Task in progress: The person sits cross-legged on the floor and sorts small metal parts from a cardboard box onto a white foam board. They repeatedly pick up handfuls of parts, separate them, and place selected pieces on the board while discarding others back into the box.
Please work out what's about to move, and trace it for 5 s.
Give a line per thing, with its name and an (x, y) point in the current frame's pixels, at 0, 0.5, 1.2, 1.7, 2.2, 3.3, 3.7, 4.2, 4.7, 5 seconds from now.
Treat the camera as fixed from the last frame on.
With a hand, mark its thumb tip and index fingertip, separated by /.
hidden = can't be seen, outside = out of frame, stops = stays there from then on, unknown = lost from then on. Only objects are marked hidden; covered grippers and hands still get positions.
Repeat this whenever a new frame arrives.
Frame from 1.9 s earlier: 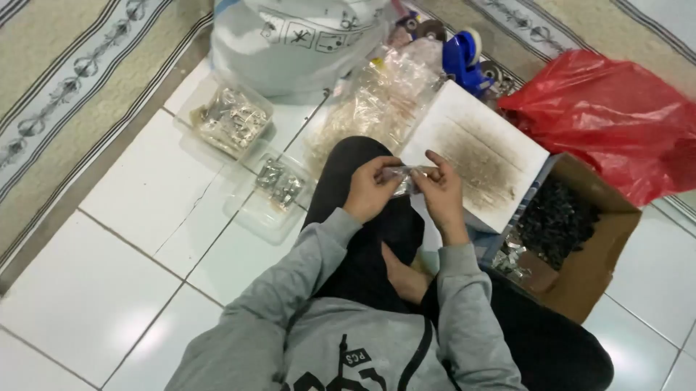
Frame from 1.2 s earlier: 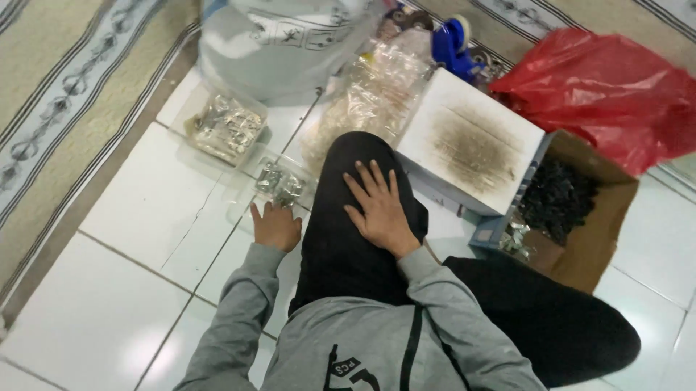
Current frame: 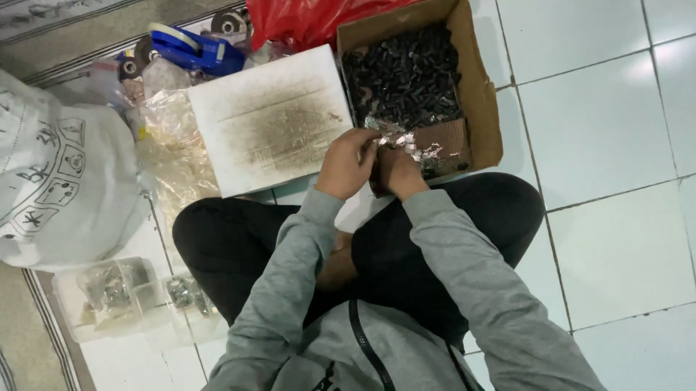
handful of shiny metal clips: hidden hidden (381, 147) (286, 139) (284, 132) (277, 140) stops
left hand: (373, 143)/(383, 132) (378, 144)/(383, 133) (378, 151)/(379, 144) (268, 135)/(272, 129) (265, 135)/(265, 124) (387, 151)/(393, 151) (383, 149)/(390, 147) (392, 154)/(384, 165) (384, 145)/(386, 156) (382, 149)/(387, 145)
right hand: (380, 167)/(383, 166) (405, 166)/(405, 157) (379, 158)/(390, 149) (284, 136)/(285, 124) (292, 122)/(285, 112) (397, 151)/(397, 146) (394, 157)/(397, 148) (406, 150)/(407, 144) (413, 146)/(415, 148) (395, 155)/(397, 156)

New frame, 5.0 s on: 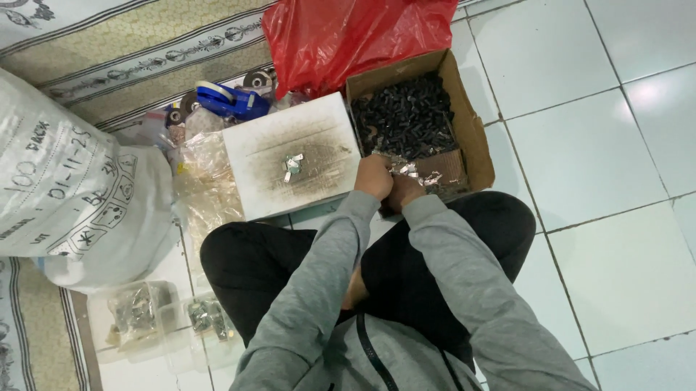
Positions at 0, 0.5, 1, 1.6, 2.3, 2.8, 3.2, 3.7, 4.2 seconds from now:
handful of shiny metal clips: hidden (397, 168) (399, 171) (364, 163) (301, 153) (296, 158) stops
left hand: (386, 172)/(391, 169) (388, 170)/(390, 162) (397, 172)/(399, 167) (357, 164)/(360, 157) (286, 158)/(289, 145) (293, 188)/(276, 165) (291, 174)/(280, 157) (387, 164)/(394, 160) (388, 161)/(395, 153)
right hand: (400, 183)/(402, 185) (407, 183)/(409, 178) (404, 175)/(407, 173) (362, 168)/(369, 161) (309, 157)/(308, 148) (308, 170)/(309, 144) (317, 156)/(309, 142) (419, 179)/(420, 181) (413, 186)/(415, 182)

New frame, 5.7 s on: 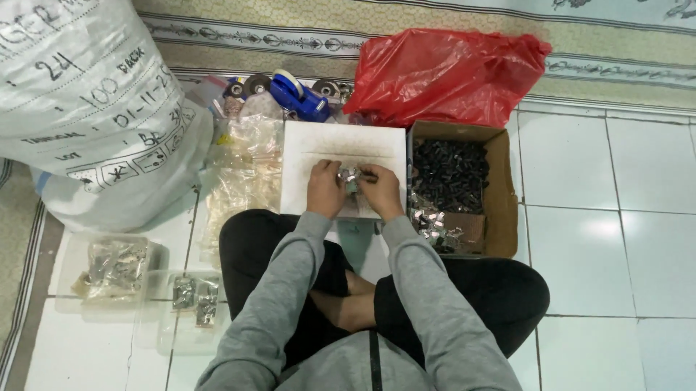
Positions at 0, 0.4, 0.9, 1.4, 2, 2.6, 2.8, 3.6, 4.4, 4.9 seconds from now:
small clear plastic bag: hidden hidden hidden hidden (273, 162) (346, 226) (352, 228) (362, 236) (339, 203) (316, 185)
left hand: (338, 180)/(340, 166) (342, 192)/(337, 171) (323, 177)/(319, 163) (268, 153)/(259, 151) (266, 160)/(271, 164) (358, 234)/(350, 231) (356, 231)/(355, 236) (366, 249)/(370, 217) (344, 213)/(334, 188) (328, 190)/(315, 169)
right hand: (360, 181)/(360, 168) (359, 189)/(359, 169) (369, 192)/(370, 175) (372, 191)/(369, 176) (375, 193)/(374, 176) (355, 233)/(348, 235) (361, 233)/(354, 239) (371, 234)/(369, 233) (361, 200)/(362, 199) (341, 177)/(358, 163)

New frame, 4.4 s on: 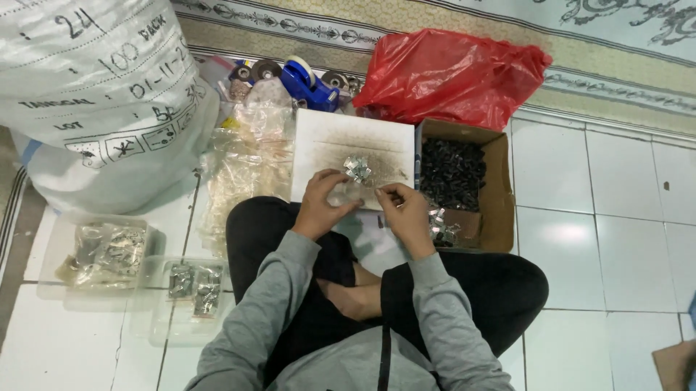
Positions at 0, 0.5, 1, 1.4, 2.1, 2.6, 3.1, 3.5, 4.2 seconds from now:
small clear plastic bag: (356, 192) (332, 174) (331, 172) stops
left hand: (360, 203)/(352, 178) (343, 179)/(331, 158) (344, 177)/(332, 156) (346, 176)/(334, 155) (342, 172)/(326, 152) stops
right hand: (378, 191)/(378, 190) (352, 169)/(367, 156) (367, 162)/(371, 158) (342, 164)/(345, 159) (346, 171)/(363, 151) (350, 167)/(356, 155) (365, 159)/(370, 153) (340, 157)/(344, 148) (347, 190)/(378, 169)

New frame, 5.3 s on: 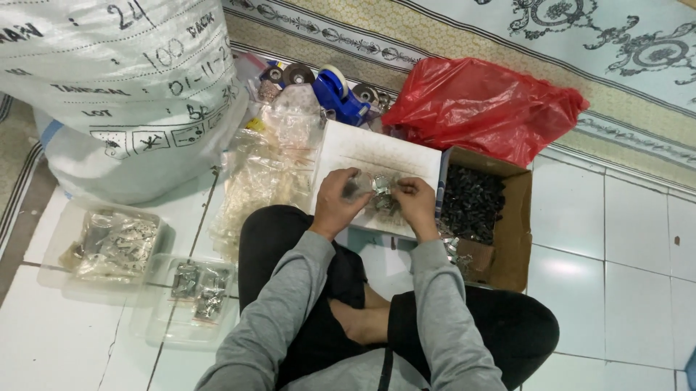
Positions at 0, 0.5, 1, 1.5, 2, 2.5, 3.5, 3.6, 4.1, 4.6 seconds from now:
left hand: (372, 194)/(358, 171) (370, 194)/(358, 169) (362, 183)/(344, 161) (369, 189)/(352, 166) (372, 193)/(357, 171) (373, 195)/(359, 170) (371, 194)/(359, 170) (371, 193)/(359, 170) (373, 192)/(361, 168) (367, 185)/(350, 162)
right hand: (394, 190)/(401, 181) (367, 184)/(372, 170) (371, 195)/(376, 179) (382, 195)/(384, 181) (381, 190)/(392, 179) (397, 181)/(399, 173) (368, 179)/(370, 174) (366, 179)/(369, 174) (382, 180)/(382, 172) (374, 202)/(396, 184)

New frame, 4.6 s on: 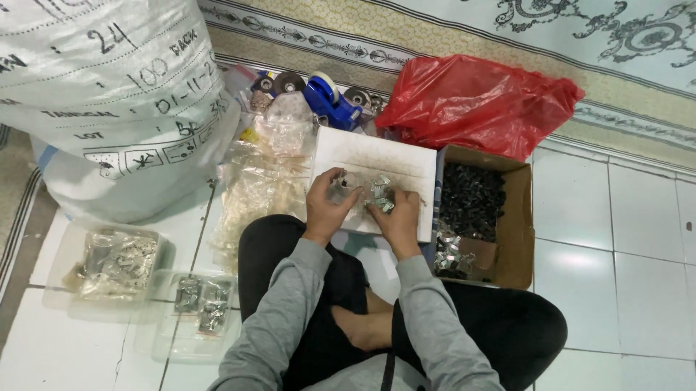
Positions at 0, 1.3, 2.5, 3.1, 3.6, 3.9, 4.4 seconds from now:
handful of shiny metal clips: (381, 194) (364, 184) (377, 184) (370, 184) (364, 184) hidden hidden
right hand: (369, 207)/(391, 187) (364, 186)/(363, 179) (369, 187)/(380, 175) (382, 186)/(383, 185) (370, 183)/(368, 178) (362, 185)/(361, 178) (359, 183)/(359, 174)

